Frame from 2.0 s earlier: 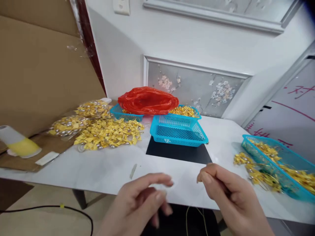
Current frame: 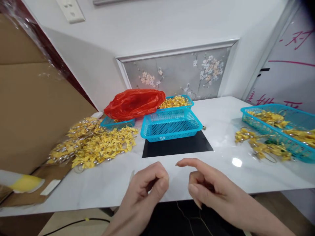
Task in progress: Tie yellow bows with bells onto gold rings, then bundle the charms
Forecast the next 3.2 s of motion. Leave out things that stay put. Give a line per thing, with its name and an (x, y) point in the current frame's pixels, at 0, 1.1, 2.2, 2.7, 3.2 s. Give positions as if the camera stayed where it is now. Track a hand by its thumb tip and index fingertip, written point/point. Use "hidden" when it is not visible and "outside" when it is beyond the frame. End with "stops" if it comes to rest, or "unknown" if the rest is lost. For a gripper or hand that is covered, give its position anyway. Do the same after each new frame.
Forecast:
thin yellow thread: (180, 208) (162, 192) (179, 219) (172, 220) (165, 221)
left hand: (168, 175)/(161, 194) (150, 177)/(154, 202) (160, 198)/(161, 183) unknown
right hand: (189, 184)/(177, 169) (175, 190)/(169, 202) (174, 193)/(168, 203) unknown

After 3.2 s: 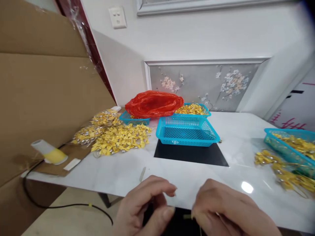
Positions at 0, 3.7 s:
left hand: (172, 208)/(177, 193) (78, 146)/(79, 147)

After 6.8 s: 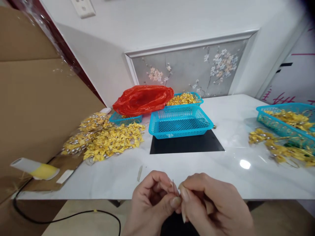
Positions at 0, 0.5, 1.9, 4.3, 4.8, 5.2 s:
left hand: (180, 197)/(171, 190) (180, 197)/(171, 190) (181, 199)/(171, 180) unknown
right hand: (185, 188)/(184, 204) (183, 188)/(182, 206) (174, 188)/(178, 203) outside outside unknown

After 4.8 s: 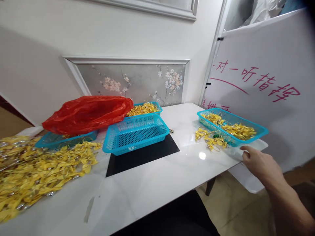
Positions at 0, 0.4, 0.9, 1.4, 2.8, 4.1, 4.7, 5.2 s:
thin yellow thread: hidden hidden (101, 218) (115, 219) hidden (136, 199) (177, 160) outside
sewing needle: hidden hidden (99, 230) (135, 176) hidden hidden hidden hidden

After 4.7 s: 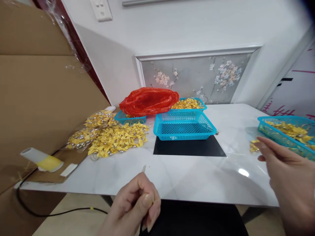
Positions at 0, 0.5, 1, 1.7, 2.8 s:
thin yellow thread: (235, 154) (174, 203) (172, 204) (185, 200) (142, 184)
left hand: (153, 191)/(149, 206) (165, 192)/(162, 213) (169, 196)/(165, 219) (176, 210)/(174, 198) (135, 181)/(135, 195)
right hand: (256, 143)/(262, 137) (248, 146)/(247, 143) (168, 204)/(167, 210) (187, 193)/(187, 211) (217, 153)/(217, 144)

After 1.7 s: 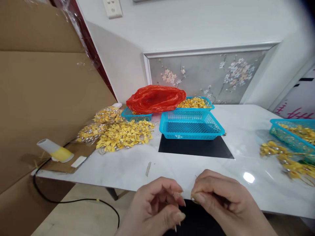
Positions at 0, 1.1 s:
thin yellow thread: (192, 197) (149, 178)
left hand: (184, 206)/(181, 194) (142, 174)/(143, 188)
right hand: (194, 191)/(194, 208) (225, 153)/(225, 144)

